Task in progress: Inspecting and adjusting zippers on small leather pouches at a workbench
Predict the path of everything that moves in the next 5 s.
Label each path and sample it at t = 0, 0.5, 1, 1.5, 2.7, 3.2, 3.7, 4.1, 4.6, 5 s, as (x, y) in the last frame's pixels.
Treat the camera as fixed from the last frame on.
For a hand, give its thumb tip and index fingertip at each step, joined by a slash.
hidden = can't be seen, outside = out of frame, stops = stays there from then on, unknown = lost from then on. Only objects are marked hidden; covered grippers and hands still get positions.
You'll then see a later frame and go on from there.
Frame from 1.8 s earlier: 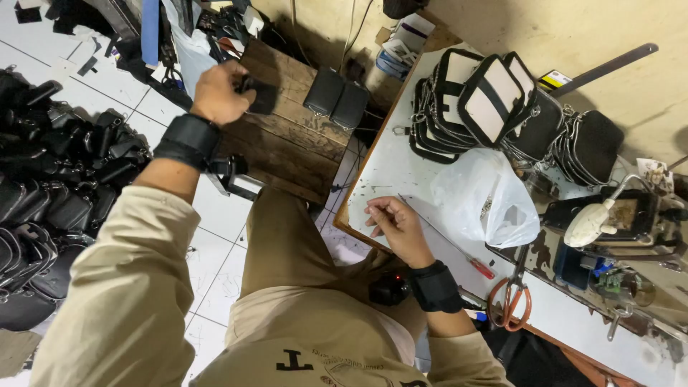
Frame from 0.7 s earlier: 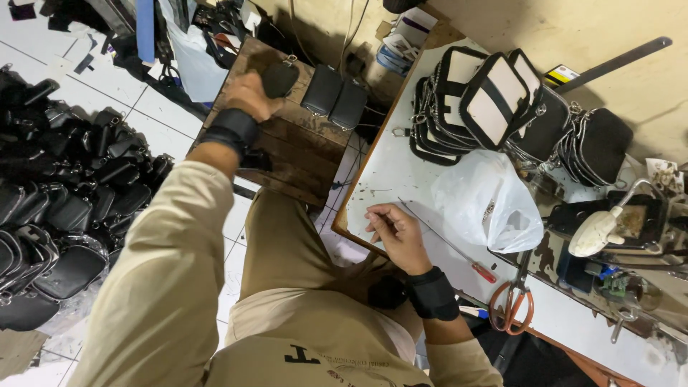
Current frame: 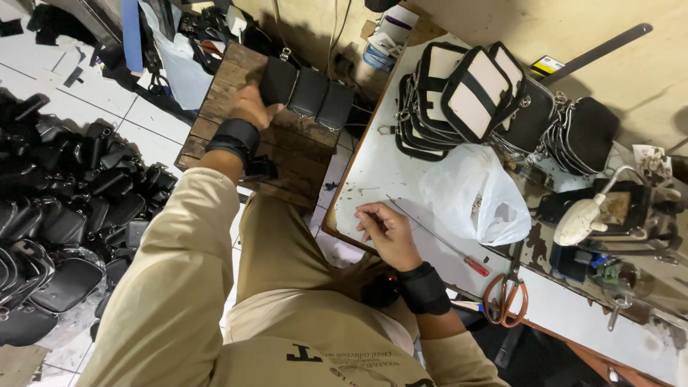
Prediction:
black leather zip pouch: (277, 82) (282, 100) stops
black zip pouch with white lining: (476, 94) (476, 94) (470, 86) (505, 168) (410, 204) (381, 193) (379, 194) (381, 196) stops
left hand: (279, 105)/(254, 89) (318, 143)/(314, 124) (450, 85)/(418, 87) (434, 153)/(425, 149) (433, 232)/(421, 164) (400, 165)/(395, 153) (386, 153)/(392, 156) (386, 154)/(391, 158) (408, 160)/(387, 133) (415, 162)/(400, 161)
right hand: (362, 215)/(355, 210) (358, 214)/(355, 207) (414, 243)/(410, 235) (490, 238)/(518, 211) (439, 218)/(435, 209) (408, 213)/(410, 195) (421, 210)/(424, 202) (398, 211)/(395, 206) (417, 220)/(416, 210) (394, 222)/(395, 213)

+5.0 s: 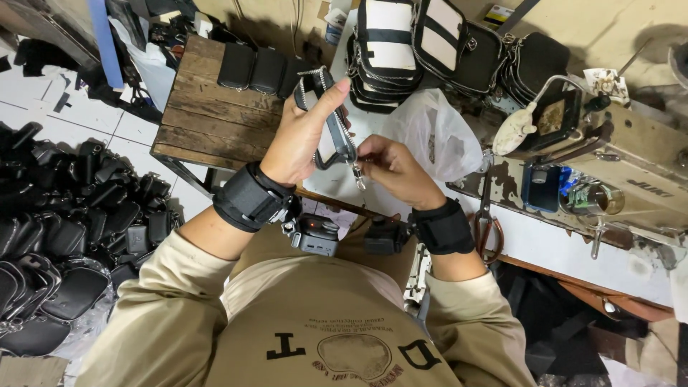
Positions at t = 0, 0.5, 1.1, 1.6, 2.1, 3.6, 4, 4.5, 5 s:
black zip pouch with white lining: (327, 124) (355, 147) (357, 143) (375, 153) (384, 139) (367, 139) (369, 159) (362, 153) (352, 153)
left hand: (346, 85)/(340, 94) (377, 181)/(367, 128) (377, 181)/(377, 125) (385, 177)/(379, 135) (347, 154)/(336, 156) (370, 169)/(374, 123) (351, 174)/(373, 136) (354, 173)/(363, 137) (351, 174)/(354, 140)
right hand: (355, 167)/(355, 158) (396, 145)/(390, 130) (393, 137)/(402, 111) (365, 173)/(382, 117) (399, 132)/(402, 118) (366, 172)/(382, 108) (400, 133)/(415, 114) (383, 147)/(401, 114) (445, 154)/(444, 156)

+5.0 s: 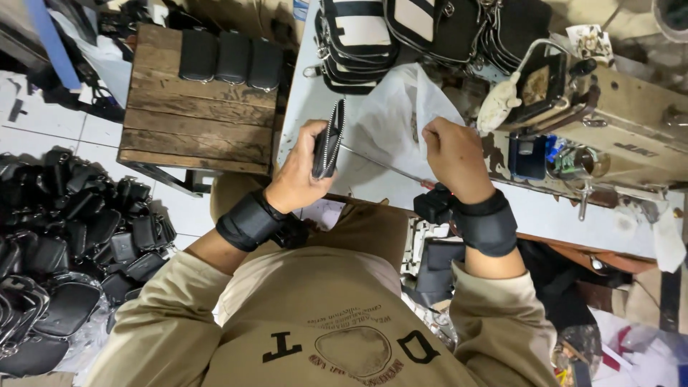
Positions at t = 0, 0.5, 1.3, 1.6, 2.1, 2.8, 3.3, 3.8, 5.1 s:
black zip pouch with white lining: (328, 143) (327, 141) (327, 148) (329, 150) (327, 148) (326, 146) (325, 147) (327, 149) (340, 155)
left hand: (329, 165)/(328, 130) (330, 165)/(328, 128) (341, 167)/(331, 134) (343, 168)/(332, 136) (342, 169)/(329, 136) (344, 168)/(329, 136) (342, 170)/(327, 136) (343, 172)/(329, 137) (352, 178)/(340, 139)
right hand: (426, 135)/(426, 136) (417, 132)/(415, 134) (417, 134)/(417, 129) (418, 134)/(417, 130) (416, 132)/(412, 128) (413, 126)/(405, 124) (414, 122)/(407, 122) (407, 117)/(401, 122) (413, 203)/(415, 196)

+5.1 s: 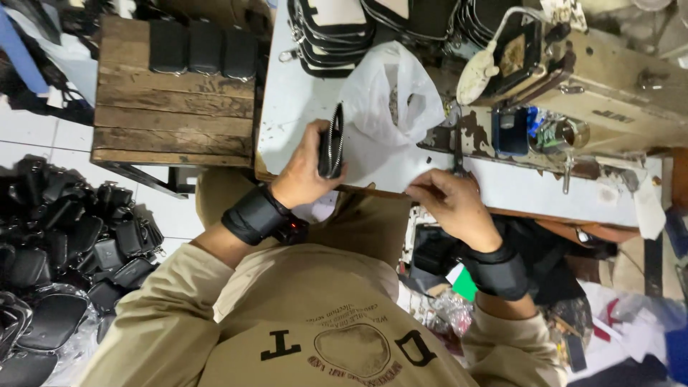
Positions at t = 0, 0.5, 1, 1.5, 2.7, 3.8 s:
black zip pouch with white lining: (331, 145) (340, 158) (338, 148) (325, 158) (320, 170) (313, 164)
left hand: (345, 169)/(331, 129) (348, 183)/(339, 142) (329, 119)/(328, 130) (340, 137)/(334, 122) (337, 140)/(344, 132) (326, 126)/(332, 131)
right hand: (408, 191)/(409, 183) (348, 145)/(350, 140) (354, 142)/(352, 139) (358, 137)/(359, 134) (341, 125)/(341, 117) (345, 132)/(339, 119)

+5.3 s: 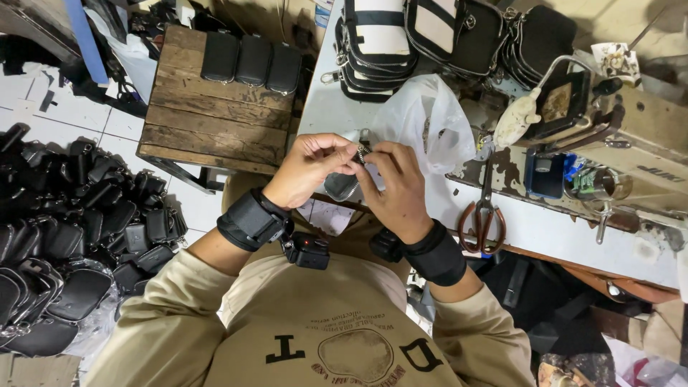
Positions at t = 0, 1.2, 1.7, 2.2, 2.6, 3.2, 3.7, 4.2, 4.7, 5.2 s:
black zip pouch with white lining: (343, 181) (348, 181) (351, 183) (358, 186) (354, 185) (356, 193) (351, 207) (334, 221) (307, 227) (306, 226)
left hand: (357, 149)/(360, 152) (360, 146)/(362, 156) (367, 153)/(369, 156) (366, 159)/(367, 158) (365, 159)/(369, 155) (365, 168)/(367, 161) (365, 174)/(366, 166) (352, 176)/(353, 186) (336, 196)/(332, 197) (319, 200)/(315, 207)
right hand: (359, 164)/(366, 159) (364, 162)/(363, 165) (368, 160)/(367, 164) (369, 158)/(370, 161) (367, 163)/(368, 166) (367, 168)/(374, 168) (364, 177)/(371, 178) (354, 192)/(361, 194) (329, 202)/(335, 205) (328, 221)/(335, 220)

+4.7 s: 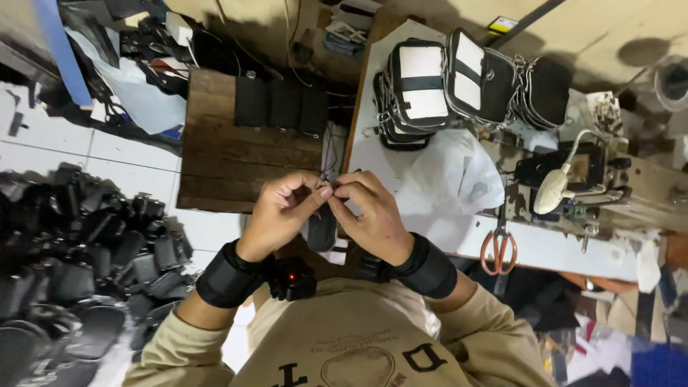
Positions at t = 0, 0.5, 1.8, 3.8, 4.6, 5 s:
black zip pouch with white lining: (321, 224) (321, 222) (382, 227) (339, 187) (374, 209) (389, 223)
long screwdriver with red handle: hidden hidden hidden (459, 210) (488, 187) (488, 162)
left hand: (334, 189)/(331, 191) (323, 195)/(322, 202) (383, 209)/(385, 209) (319, 169)/(322, 172) (368, 198)/(372, 200) (389, 201)/(391, 210)
right hand: (331, 196)/(337, 196) (337, 211)/(342, 207) (494, 232)/(492, 232) (464, 225)/(462, 216) (487, 187)/(483, 177) (484, 162)/(479, 158)

